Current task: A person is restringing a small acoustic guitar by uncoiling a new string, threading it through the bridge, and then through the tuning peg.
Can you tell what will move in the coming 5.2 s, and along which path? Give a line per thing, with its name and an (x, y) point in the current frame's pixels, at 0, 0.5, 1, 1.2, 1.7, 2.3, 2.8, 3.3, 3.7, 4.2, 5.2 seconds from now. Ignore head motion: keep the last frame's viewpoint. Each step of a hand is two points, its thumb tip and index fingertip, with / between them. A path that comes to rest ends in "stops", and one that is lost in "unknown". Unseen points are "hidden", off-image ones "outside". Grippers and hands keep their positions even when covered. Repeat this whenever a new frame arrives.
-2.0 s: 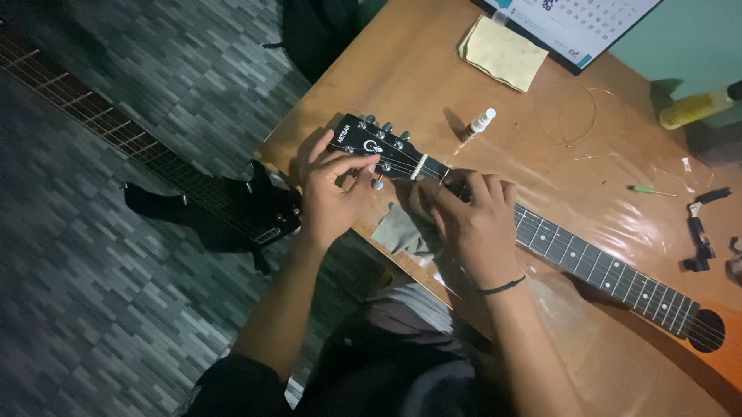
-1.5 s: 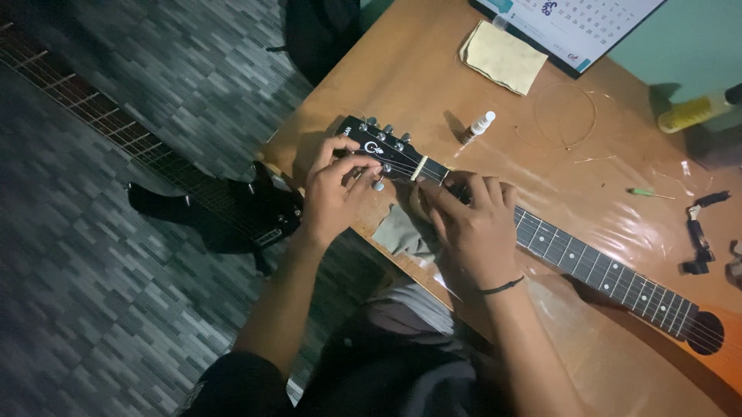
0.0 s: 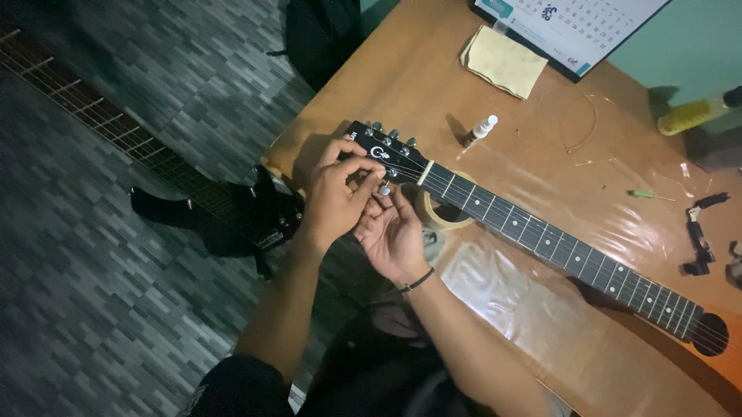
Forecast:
right hand: (395, 189)/(373, 193) (382, 189)/(380, 195) (384, 190)/(375, 195) (383, 188)/(381, 196) (381, 187)/(378, 196) (382, 204)/(371, 207) (392, 193)/(382, 193) (386, 193)/(374, 197) (380, 191)/(372, 197) (385, 187)/(374, 196) (372, 208)/(364, 210)

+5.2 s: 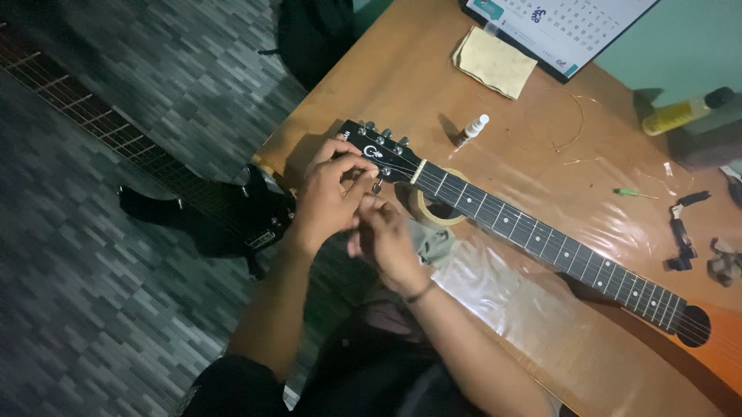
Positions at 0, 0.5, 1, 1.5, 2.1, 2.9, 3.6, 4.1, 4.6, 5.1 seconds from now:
left hand: (371, 173)/(371, 170) (370, 171)/(370, 170) (377, 177)/(373, 173) (376, 176)/(375, 177) (379, 178)/(373, 183) (383, 176)/(373, 191) (375, 180)/(371, 188) (373, 182)/(367, 183) stops
right hand: (366, 205)/(358, 207) (424, 194)/(418, 188) (410, 181)/(404, 173) (410, 186)/(401, 175) (410, 186)/(408, 175) (406, 183)/(416, 180) (406, 194)/(414, 189) (370, 199)/(358, 209) (381, 189)/(364, 195) (374, 183)/(376, 205)

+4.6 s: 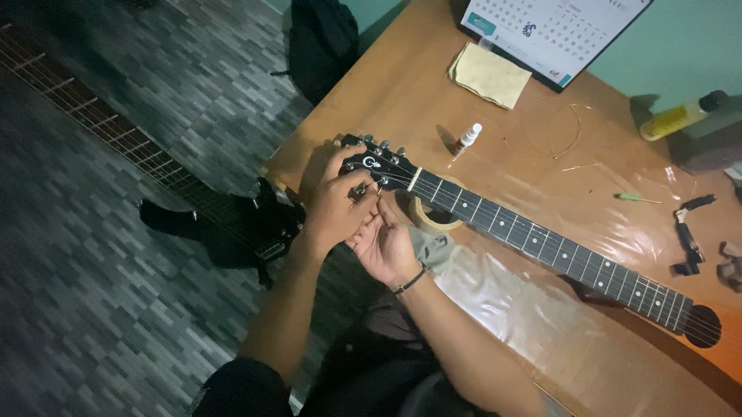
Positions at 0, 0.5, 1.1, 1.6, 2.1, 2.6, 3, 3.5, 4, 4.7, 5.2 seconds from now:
right hand: (380, 197)/(364, 203) (373, 192)/(375, 212) (379, 193)/(371, 206) (382, 191)/(358, 193) (384, 190)/(369, 204) (375, 191)/(375, 200) (381, 198)/(365, 193) (382, 196)/(366, 204) (378, 198)/(379, 201) (376, 197)/(377, 203) (379, 196)/(359, 193)

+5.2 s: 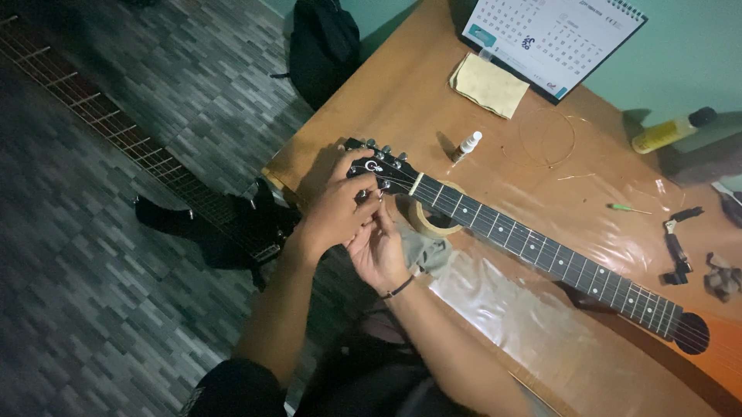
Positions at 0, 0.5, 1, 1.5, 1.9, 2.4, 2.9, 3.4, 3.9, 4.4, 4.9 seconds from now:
right hand: (379, 201)/(359, 197) (385, 197)/(363, 205) (373, 204)/(375, 211) (381, 199)/(371, 203) (384, 202)/(366, 204) (377, 200)/(379, 211) (381, 195)/(368, 206) (387, 198)/(365, 208) (379, 200)/(374, 207) (382, 199)/(369, 204) (384, 199)/(367, 204)

